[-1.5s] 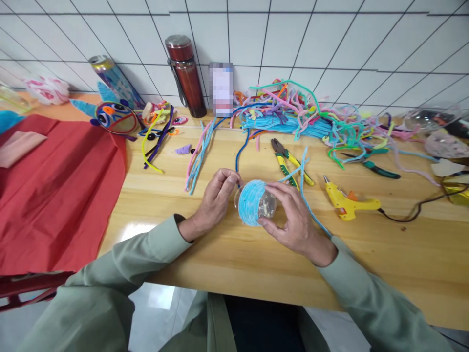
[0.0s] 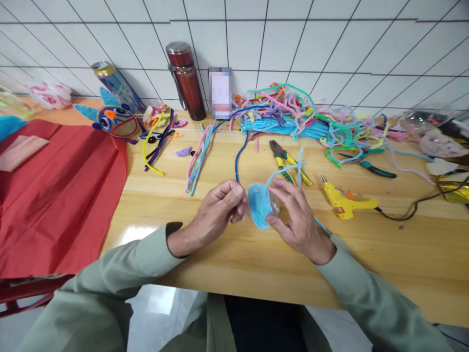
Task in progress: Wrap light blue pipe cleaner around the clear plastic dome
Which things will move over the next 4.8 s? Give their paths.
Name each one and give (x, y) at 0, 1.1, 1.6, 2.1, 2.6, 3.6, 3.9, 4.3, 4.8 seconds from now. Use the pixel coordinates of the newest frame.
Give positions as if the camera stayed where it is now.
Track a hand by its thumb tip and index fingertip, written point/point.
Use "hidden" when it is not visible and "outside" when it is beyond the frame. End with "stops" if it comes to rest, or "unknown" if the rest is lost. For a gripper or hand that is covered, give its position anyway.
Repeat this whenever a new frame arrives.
clear plastic dome with blue wrapping: (262, 205) (270, 202) (270, 202) (270, 203) (271, 202) (275, 209) (271, 212) (271, 207) (268, 203)
light blue pipe cleaner: (284, 170) (211, 259) (211, 260) (209, 264) (210, 265) (219, 269) (227, 279) (260, 277) (370, 240)
left hand: (243, 188)/(239, 205) (271, 215)/(256, 241) (270, 218)/(257, 244) (270, 219)/(259, 241) (267, 219)/(259, 241) (251, 191)/(241, 202) (252, 198)/(254, 188) (252, 200)/(261, 188) (256, 208)/(258, 178)
right hand: (265, 216)/(266, 186) (269, 214)/(264, 219) (270, 216)/(260, 219) (270, 217)/(260, 219) (270, 215)/(263, 218) (308, 196)/(301, 196) (278, 216)/(286, 188) (279, 216)/(273, 188) (284, 202)/(276, 190)

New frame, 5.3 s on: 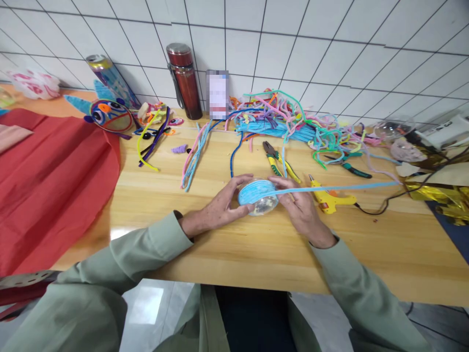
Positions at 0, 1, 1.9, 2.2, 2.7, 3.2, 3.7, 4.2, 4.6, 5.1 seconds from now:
light blue pipe cleaner: (326, 189) (302, 173) (317, 166) (311, 167) (304, 176) (293, 186) (293, 186) (295, 186) (295, 181) (305, 175)
left hand: (254, 209)/(255, 180) (253, 206)/(257, 179) (256, 213)/(259, 181) (255, 212)/(258, 181) (253, 208)/(256, 182) (249, 199)/(254, 181) (249, 201)/(253, 180) (252, 214)/(257, 179) (254, 216)/(258, 179) (255, 218)/(258, 179)
right hand: (276, 193)/(268, 179) (259, 208)/(264, 181) (267, 205)/(260, 202) (267, 204)/(262, 202) (267, 205)/(261, 202) (268, 204)/(260, 199) (266, 206)/(258, 198) (271, 201)/(262, 195) (276, 197)/(268, 189) (274, 198)/(268, 194)

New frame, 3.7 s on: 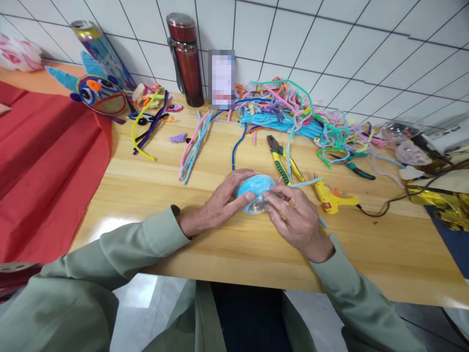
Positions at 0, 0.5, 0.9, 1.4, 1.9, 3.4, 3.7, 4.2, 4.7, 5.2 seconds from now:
light blue pipe cleaner: (300, 185) (302, 184) (303, 179) (315, 174) (313, 176) (317, 187) (315, 179) (323, 154) (307, 168) (308, 149)
left hand: (253, 197)/(257, 176) (254, 211)/(262, 175) (255, 213)/(263, 176) (257, 215)/(263, 175) (256, 216)/(264, 177) (256, 200)/(259, 178) (256, 198)/(257, 176) (254, 199)/(256, 177) (256, 200)/(257, 177) (255, 209)/(260, 175)
right hand: (270, 204)/(262, 195) (274, 199)/(266, 192) (280, 195)/(273, 187) (278, 196)/(273, 192) (277, 195)/(276, 194) (278, 195)/(274, 192) (277, 199)/(275, 189) (257, 212)/(265, 193) (255, 209)/(258, 186) (256, 208)/(259, 185)

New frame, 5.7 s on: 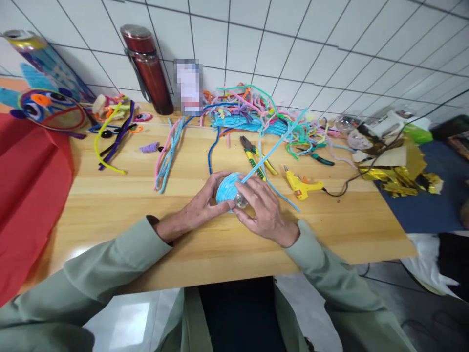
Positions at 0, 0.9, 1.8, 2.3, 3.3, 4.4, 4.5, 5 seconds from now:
clear plastic dome with blue wrapping: (232, 192) (227, 179) stops
light blue pipe cleaner: (274, 149) (256, 128) (254, 127) (251, 125) (251, 126) (248, 113) (254, 118) (254, 120)
yellow hot glue gun: (300, 186) (308, 177) (266, 192) stops
left hand: (234, 204)/(233, 175) (230, 192)/(219, 163) stops
right hand: (236, 206)/(234, 182) (306, 182)/(301, 175) (259, 199)/(254, 192) (258, 198)/(257, 195) (257, 200)/(259, 199) stops

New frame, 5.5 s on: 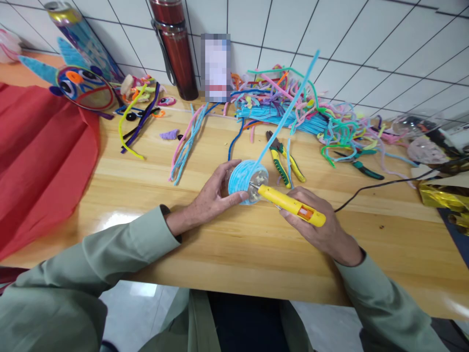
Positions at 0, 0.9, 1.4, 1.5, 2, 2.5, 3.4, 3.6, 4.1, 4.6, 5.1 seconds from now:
light blue pipe cleaner: (289, 111) (287, 112) (287, 111) (283, 112) (284, 112) (286, 114) (286, 109) (288, 110) (292, 113) (292, 122) (297, 134)
yellow hot glue gun: (292, 205) (291, 204) (290, 205) (290, 205) (290, 201) (289, 202) (295, 198) (314, 189) (331, 195) (331, 201) (331, 201)
left hand: (248, 196)/(241, 164) (248, 197)/(242, 163) (248, 197)/(243, 163) (248, 197)/(243, 163) (248, 197)/(242, 163) (247, 196)/(242, 163) (248, 197)/(242, 163) (248, 197)/(242, 164) (248, 197)/(243, 164) (252, 202)/(246, 166) (252, 206)/(249, 169)
right hand: (281, 210)/(286, 212) (279, 210)/(286, 212) (279, 211)/(283, 213) (279, 211)/(285, 214) (278, 210)/(279, 210) (277, 210)/(276, 207) (281, 205)/(282, 203) (299, 199)/(299, 196) (342, 203)/(332, 188) (312, 195)/(308, 184) (261, 194)/(264, 186)

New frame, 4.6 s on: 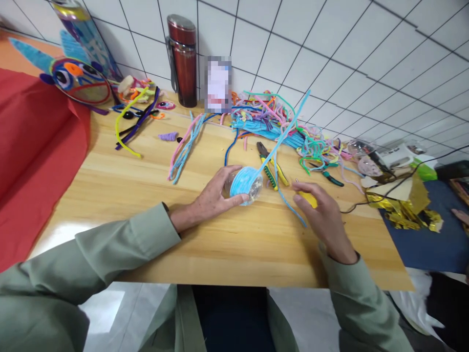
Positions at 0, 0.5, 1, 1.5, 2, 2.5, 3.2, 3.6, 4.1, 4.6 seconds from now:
light blue pipe cleaner: (284, 136) (289, 145) (289, 153) (279, 160) (271, 160) (269, 164) (272, 158) (267, 161) (267, 157) (269, 158)
right hand: (296, 195)/(293, 186) (259, 192)/(263, 184) (256, 195)/(249, 184) (256, 194)/(250, 184) (254, 195)/(251, 190) (256, 194)/(253, 191) (257, 197)/(251, 190) (252, 196)/(250, 180) (250, 197)/(249, 181) (250, 199)/(249, 184)

